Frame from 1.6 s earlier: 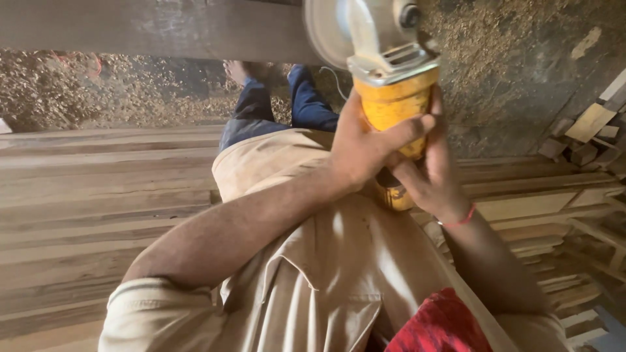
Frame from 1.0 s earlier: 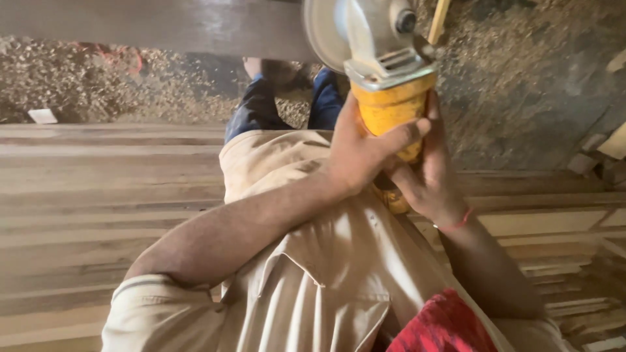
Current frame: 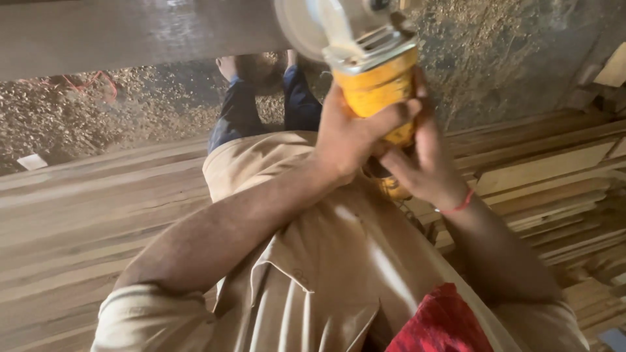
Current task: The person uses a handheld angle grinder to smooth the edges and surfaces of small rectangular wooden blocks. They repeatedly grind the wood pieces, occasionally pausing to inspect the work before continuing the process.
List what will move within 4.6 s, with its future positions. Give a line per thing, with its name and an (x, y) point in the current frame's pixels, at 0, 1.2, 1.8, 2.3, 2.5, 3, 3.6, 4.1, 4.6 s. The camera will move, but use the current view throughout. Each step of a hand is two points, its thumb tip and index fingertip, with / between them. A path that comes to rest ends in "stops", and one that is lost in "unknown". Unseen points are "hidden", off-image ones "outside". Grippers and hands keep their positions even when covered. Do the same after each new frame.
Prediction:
yellow angle grinder: (377, 86) (204, 105) (280, 93) (465, 70) (425, 77) (223, 101) (331, 92) (484, 66) (319, 85)
left hand: (409, 108)/(398, 73) (239, 125)/(231, 88) (312, 117)/(306, 82) (491, 98)/(460, 53) (454, 102)/(426, 59) (257, 122)/(250, 87) (365, 116)/(355, 80) (510, 92)/(477, 46) (351, 107)/(333, 65)
right hand: (375, 145)/(413, 71) (233, 163)/(234, 76) (294, 151)/(309, 66) (447, 128)/(485, 69) (416, 137)/(457, 71) (253, 154)/(241, 85) (343, 148)/(363, 67) (464, 128)/(493, 75) (325, 145)/(347, 58)

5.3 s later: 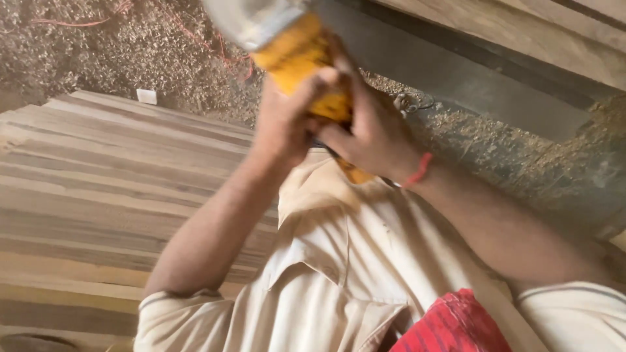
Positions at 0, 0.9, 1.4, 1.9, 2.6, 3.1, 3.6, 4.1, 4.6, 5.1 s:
yellow angle grinder: (293, 54) (538, 137) outside (596, 128) (242, 188) (231, 143) outside outside (182, 10) (131, 85)
bundle of long wooden pieces: (518, 24) (518, 24) (518, 24) (518, 24) outside hidden hidden hidden hidden outside
left hand: (323, 78)/(319, 43) (570, 162)/(557, 128) outside (617, 172)/(618, 121) (261, 184)/(239, 145) (258, 144)/(250, 93) outside outside (198, 15)/outside (151, 89)/(155, 40)
right hand: (318, 124)/(338, 33) (516, 185)/(567, 124) outside (617, 213)/outside (516, 23)/outside unknown

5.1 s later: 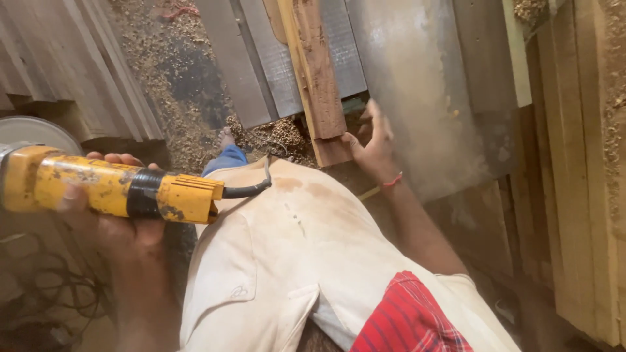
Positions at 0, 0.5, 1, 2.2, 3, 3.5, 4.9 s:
yellow angle grinder: (64, 182) (91, 207) (74, 163) (92, 150) (109, 141) (98, 139) (78, 199)
bundle of long wooden pieces: (305, 39) (302, 39) (313, 47) (309, 19) (316, 2) outside (212, 112)
left hand: (73, 188)/(96, 167) (99, 209)/(116, 186) (69, 168)/(91, 154) (100, 150)/(117, 137) (116, 144)/(132, 130) (105, 141)/(124, 126) (89, 201)/(111, 184)
right hand: (339, 137)/(352, 109) (337, 170)/(342, 137) (343, 166)/(360, 127) (366, 58)/(363, 17) (368, 56)/(370, 9) (369, 52)/outside (338, 185)/(342, 146)

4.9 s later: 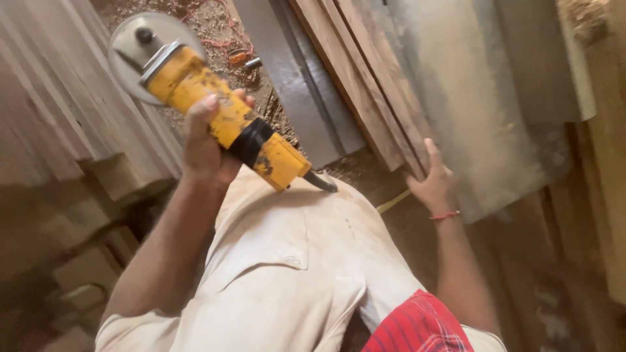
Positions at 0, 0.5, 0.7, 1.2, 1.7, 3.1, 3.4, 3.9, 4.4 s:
yellow angle grinder: (196, 90) (235, 69) (255, 71) (258, 70) (313, 121) (361, 202) (313, 136) (266, 54) (328, 140)
bundle of long wooden pieces: (342, 49) (397, 151) stops
left hand: (213, 100)/(225, 85) (247, 87)/(265, 78) (259, 88)/(275, 77) (266, 86)/(275, 75) (320, 139)/(322, 123) (365, 221)/(364, 201) (322, 154)/(323, 138) (271, 77)/(278, 69) (335, 162)/(338, 148)
right hand: (407, 171)/(431, 137) (296, 153)/(322, 112) (238, 120)/(280, 71) (237, 121)/(287, 81) (288, 162)/(338, 135) (337, 228)/(379, 213) (290, 173)/(336, 148) (240, 107)/(295, 76) (300, 181)/(349, 159)

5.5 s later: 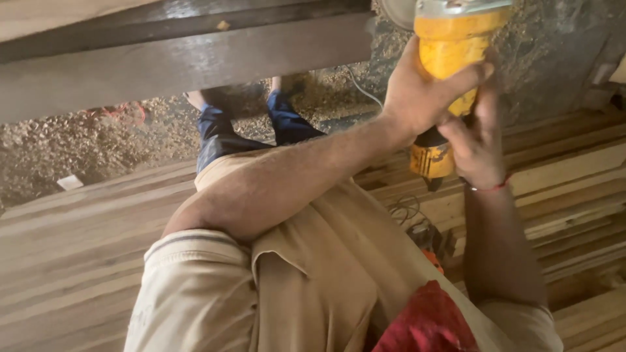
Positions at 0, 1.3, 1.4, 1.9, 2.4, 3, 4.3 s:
yellow angle grinder: (456, 47) outside (53, 125) (324, 87) (472, 62) (196, 131) (500, 92)
left hand: (483, 72)/(451, 38) (18, 155)/(36, 116) (80, 146)/(91, 111) (352, 109)/(336, 76) (502, 88)/(469, 50) (216, 148)/(205, 110) (530, 122)/(502, 86)
right hand: (443, 116)/(478, 54) (82, 197)/(27, 113) (130, 188)/(96, 104) (330, 153)/(357, 78) (455, 131)/(485, 71) (235, 183)/(218, 109) (478, 159)/(512, 100)

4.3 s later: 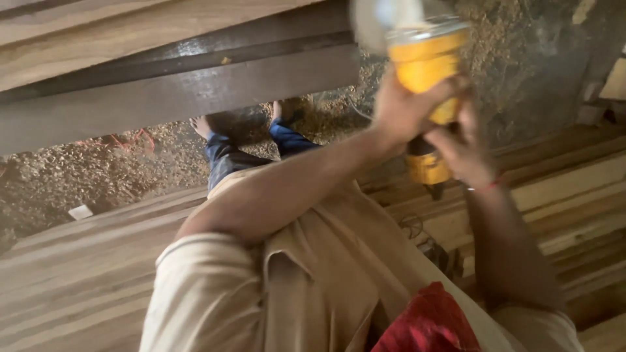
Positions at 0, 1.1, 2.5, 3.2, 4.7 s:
yellow angle grinder: (427, 66) (433, 147) (431, 163) (453, 185) (490, 73)
bundle of long wooden pieces: (108, 29) (42, 92) outside (72, 171) hidden
left hand: (455, 85)/(431, 64) (168, 90)/outside (84, 82)/(23, 60) (165, 132)/(152, 89) unknown
right hand: (423, 127)/(441, 73) (403, 181)/(440, 153) (397, 209)/(466, 184) (385, 164)/(430, 112) (451, 138)/(496, 85)

